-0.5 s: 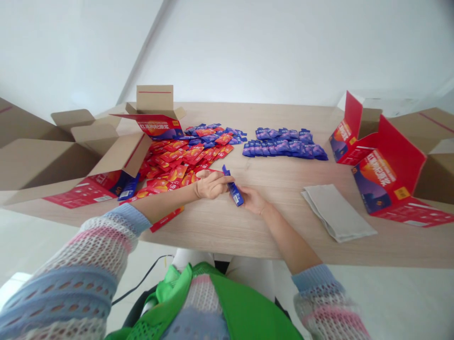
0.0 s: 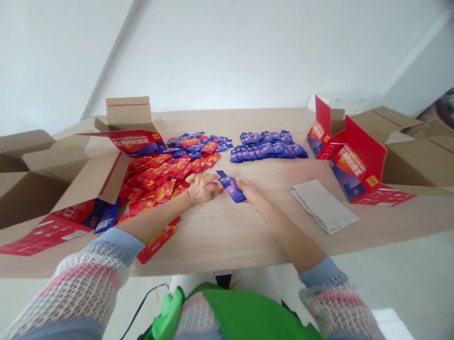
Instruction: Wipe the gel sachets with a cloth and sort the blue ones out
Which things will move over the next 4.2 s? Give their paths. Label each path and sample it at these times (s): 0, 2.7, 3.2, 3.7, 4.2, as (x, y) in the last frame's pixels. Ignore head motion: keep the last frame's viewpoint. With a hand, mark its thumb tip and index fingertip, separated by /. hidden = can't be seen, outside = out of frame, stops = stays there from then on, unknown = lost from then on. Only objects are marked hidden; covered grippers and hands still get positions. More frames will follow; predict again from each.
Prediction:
blue gel sachet: hidden (226, 167) (262, 164) (260, 150) (251, 151)
left hand: (216, 185)/(210, 183) (233, 174)/(235, 175) (244, 182)/(245, 183) (236, 185)/(239, 183) (236, 186)/(239, 187)
right hand: (235, 176)/(234, 184) (241, 171)/(238, 169) (272, 157)/(265, 162) (263, 142)/(265, 148) (254, 145)/(263, 144)

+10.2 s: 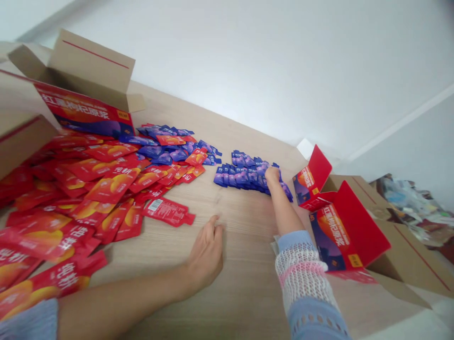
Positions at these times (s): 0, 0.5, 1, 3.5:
left hand: (211, 249)/(223, 232) (212, 244)/(219, 226) (216, 249)/(218, 228) (226, 223)/(229, 208)

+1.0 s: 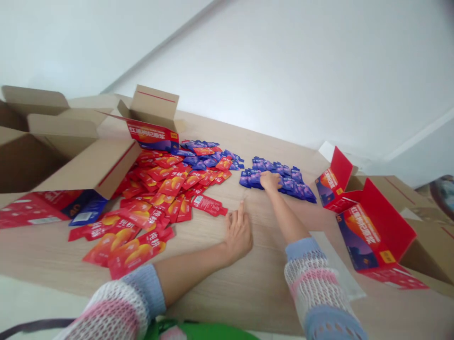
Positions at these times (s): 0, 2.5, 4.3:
left hand: (248, 232)/(248, 216) (255, 212)/(257, 199) (249, 220)/(247, 214)
right hand: (263, 173)/(266, 172) (309, 192)/(304, 194) (255, 198)/(258, 193)

